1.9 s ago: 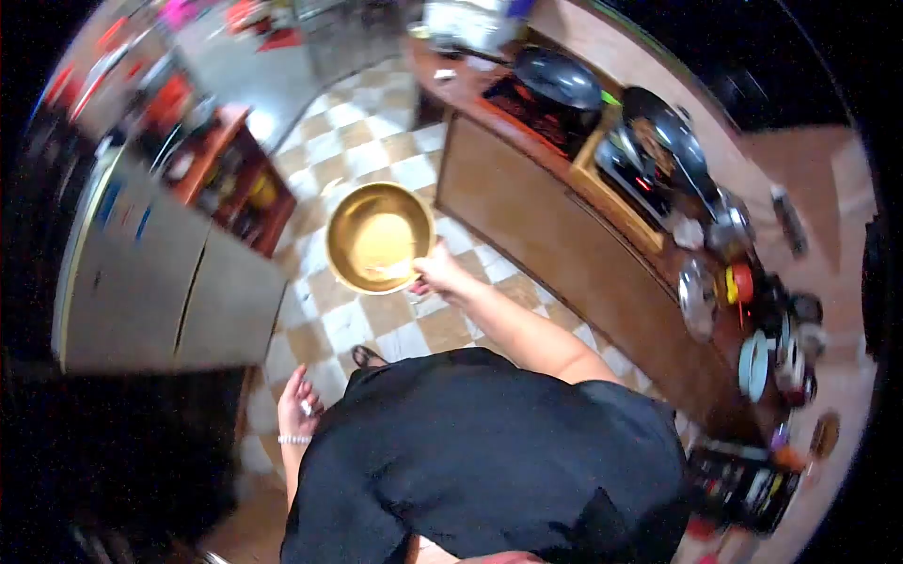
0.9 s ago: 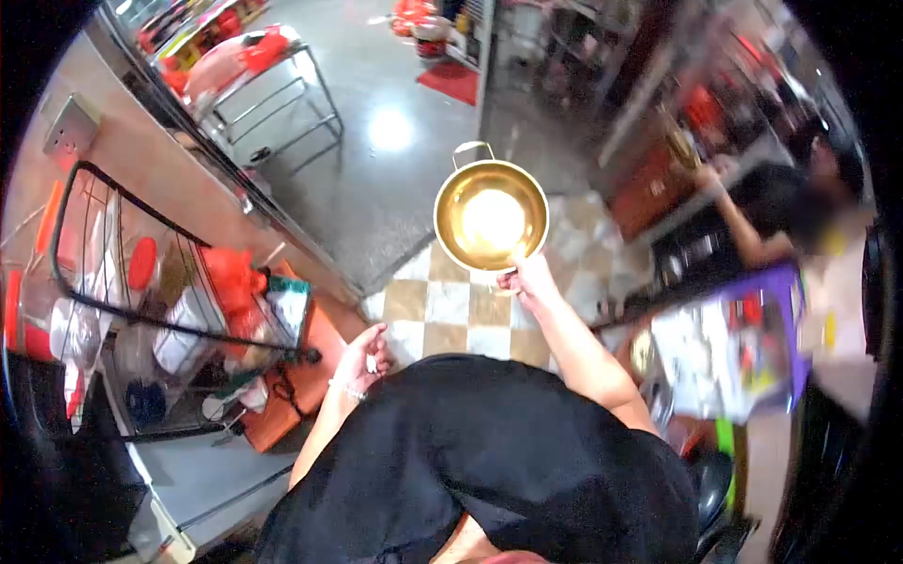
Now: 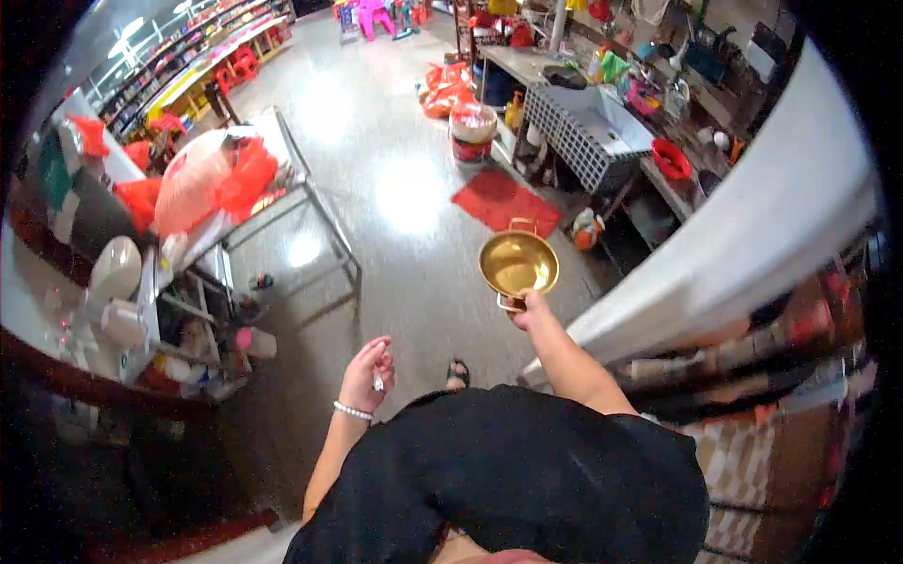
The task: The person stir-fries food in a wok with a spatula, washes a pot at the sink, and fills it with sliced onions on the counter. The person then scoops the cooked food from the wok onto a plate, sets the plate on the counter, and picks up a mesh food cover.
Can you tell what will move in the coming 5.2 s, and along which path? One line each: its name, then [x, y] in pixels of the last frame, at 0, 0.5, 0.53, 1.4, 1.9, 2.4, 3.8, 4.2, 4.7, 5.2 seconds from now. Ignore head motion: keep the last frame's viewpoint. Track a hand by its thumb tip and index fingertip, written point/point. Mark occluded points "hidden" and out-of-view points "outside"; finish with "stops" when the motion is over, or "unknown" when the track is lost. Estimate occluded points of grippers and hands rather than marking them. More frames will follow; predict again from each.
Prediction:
gold two-handled pot: [518, 264] [560, 160] [563, 157] [637, 117] [615, 104] [608, 93] [626, 113] [621, 112] [606, 99] [608, 98]
crumpled white tissue: [378, 381] [325, 229] [326, 212] hidden hidden hidden hidden hidden hidden hidden
metal faucet lever: hidden hidden hidden [629, 38] [639, 46] [642, 53] [645, 66] stops
left hand: [378, 350]/[386, 346] [325, 207]/[329, 207] [328, 192]/[332, 192] [557, 47]/[557, 49] [644, 61]/[643, 62] [651, 62]/[653, 65] [651, 70]/[649, 77] [647, 66]/[646, 74] [595, 74]/[592, 78] [568, 108]/[567, 115]
right hand: [519, 294]/[514, 293] [557, 174]/[553, 176] [560, 170]/[558, 172] [626, 123]/[638, 127] [611, 109]/[611, 111] [605, 97]/[604, 99] [625, 116]/[633, 118] [617, 118]/[625, 115] [614, 107]/[619, 102] [609, 109]/[616, 100]

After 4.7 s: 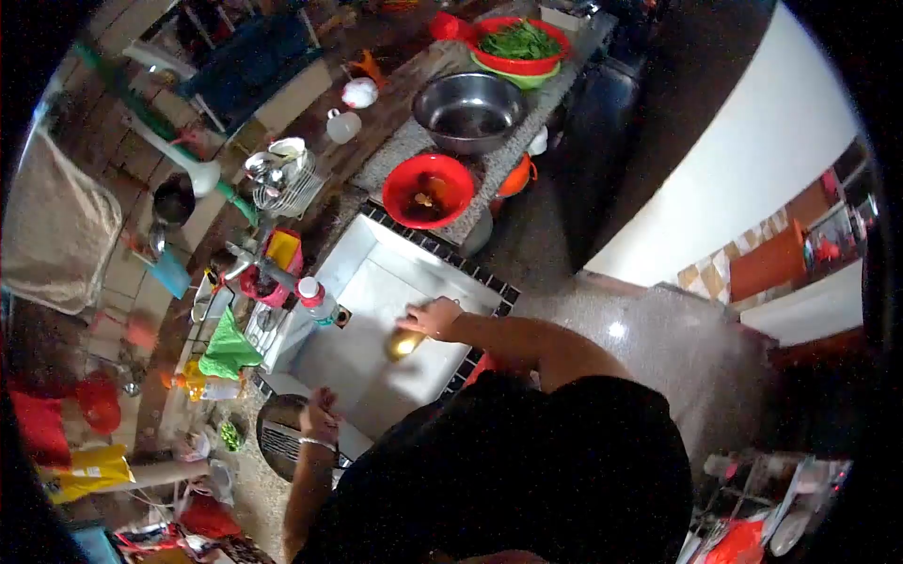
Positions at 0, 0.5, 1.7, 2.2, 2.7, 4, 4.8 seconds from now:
gold two-handled pot: [406, 338] [427, 332] [786, 320] [789, 212] [781, 168] [759, 94] [743, 75]
left hand: [312, 386]/[326, 389] [379, 407]/[383, 404] [722, 278]/[716, 280] [758, 220]/[754, 220] [778, 156]/[776, 158] [760, 97]/[760, 100] [747, 79]/[746, 81]
right hand: [421, 315]/[400, 310] [458, 320]/[429, 313] [786, 327]/[794, 326] [795, 222]/[795, 219] [787, 176]/[788, 178] [773, 106]/[773, 107] [734, 69]/[733, 69]

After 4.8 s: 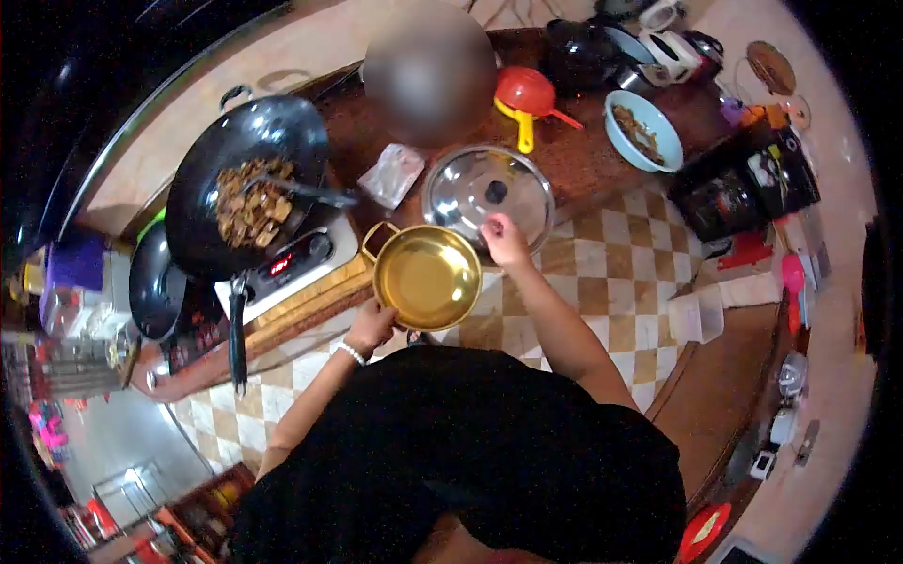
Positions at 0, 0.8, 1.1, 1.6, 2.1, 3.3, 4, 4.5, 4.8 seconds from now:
gold two-handled pot: [426, 278] [685, 405] [690, 490] outside outside outside stops
crumpled white tissue: hidden hidden hidden [674, 542] outside outside hidden hidden hidden
left hand: [397, 306]/[397, 312] [659, 376]/[651, 372] [703, 444]/[699, 440] [671, 554]/[669, 549] outside outside outside outside outside
right hand: [481, 225]/[487, 221] [688, 417]/[695, 409] [681, 498]/[690, 493] outside outside outside outside outside outside

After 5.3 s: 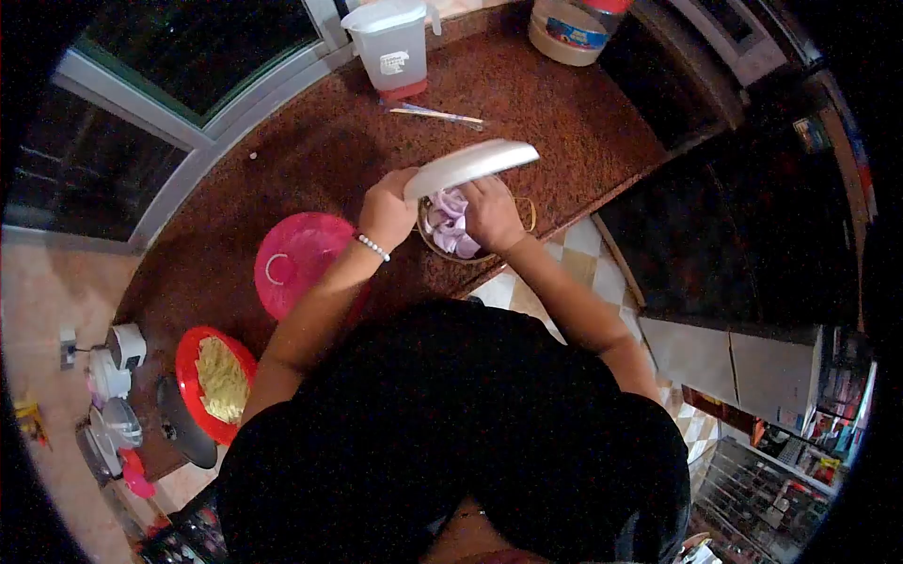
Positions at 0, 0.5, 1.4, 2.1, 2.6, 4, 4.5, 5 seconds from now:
white floral plate: [470, 166] [529, 179] [631, 561] outside outside outside outside outside
crumpled white tissue: hidden [458, 235] [618, 539] outside outside outside outside outside
left hand: [413, 182]/[417, 177] [490, 209]/[494, 213] [622, 544]/[618, 543] outside outside outside outside outside
right hand: [464, 207]/[455, 189] [565, 385]/[572, 389] outside outside outside outside outside outside

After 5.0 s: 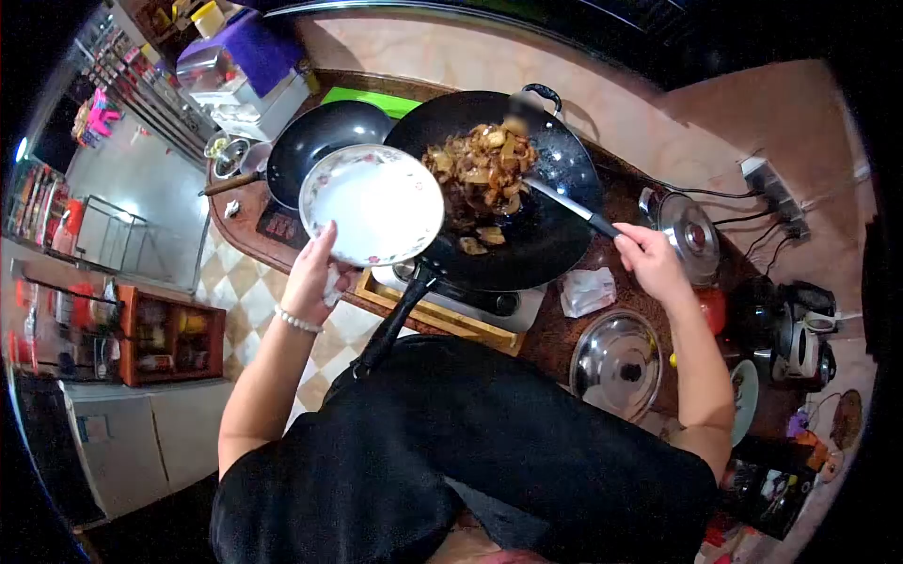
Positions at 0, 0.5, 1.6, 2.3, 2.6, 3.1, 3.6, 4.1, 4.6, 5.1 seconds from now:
white floral plate: [371, 204] [468, 179] [456, 171] [462, 175] [463, 174] [463, 181] [465, 180] [460, 177] [451, 181] [447, 179]
metal spatula with black handle: [562, 199] [557, 213] [575, 182] [562, 114] [564, 95] [486, 80] [531, 68] [547, 150] [507, 184] [546, 168]
crumpled white tissue: [333, 286] [418, 256] [408, 262] [409, 255] [407, 253] [409, 255] [411, 256] [409, 255] [401, 262] [400, 259]
brown stir-fried food: [481, 166] [482, 165] [472, 165] [481, 171] [486, 172] [491, 176] [494, 175] [481, 175] [465, 177] [460, 174]
left hand: [333, 219]/[352, 229] [422, 189]/[446, 202] [402, 197]/[427, 206] [407, 192]/[435, 202] [409, 186]/[438, 198] [415, 193]/[439, 204] [416, 194]/[440, 199] [411, 194]/[429, 207] [396, 198]/[423, 206] [397, 196]/[419, 209]
right hand: [618, 239]/[611, 231] [624, 266]/[621, 244] [641, 257]/[638, 223] [706, 179]/[652, 136] [733, 143]/[665, 85] [616, 41]/[539, 18] [702, 27]/outside [669, 207]/[649, 194] [578, 271]/[550, 287] [616, 266]/[619, 241]

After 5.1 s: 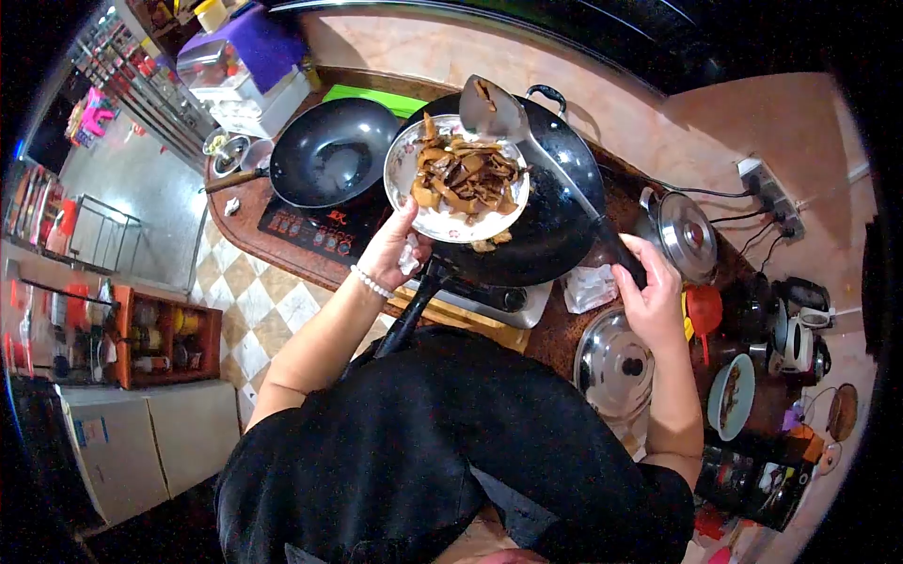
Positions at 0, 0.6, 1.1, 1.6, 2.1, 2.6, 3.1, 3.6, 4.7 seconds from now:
white floral plate: [457, 179] [458, 178] [441, 165] [395, 176] [342, 216] [339, 212] [339, 212] [356, 197] [465, 180]
metal spatula with black handle: [556, 171] [547, 174] [540, 220] [594, 188] [521, 149] [587, 221] [519, 211] [558, 205] [567, 177]
crumpled white tissue: [409, 258] [410, 257] [406, 245] [362, 261] [322, 306] [320, 302] [317, 303] [326, 285] [412, 258]
brown stir-fried food: [464, 175] [459, 175] [441, 166] [396, 175] [344, 215] [342, 210] [342, 209] [356, 196] [468, 172]
left hand: [407, 196]/[428, 209] [407, 197]/[429, 210] [397, 185]/[427, 200] [347, 203]/[378, 210] [293, 251]/[324, 248] [291, 247]/[323, 248] [291, 249]/[319, 244] [310, 227]/[339, 234] [410, 195]/[434, 212]
right hand: [622, 265]/[626, 241] [614, 259]/[616, 230] [602, 303]/[606, 274] [638, 238]/[635, 217] [570, 156]/[569, 144] [640, 203]/[640, 198] [557, 227]/[557, 219] [612, 239]/[611, 228] [626, 244]/[625, 218]

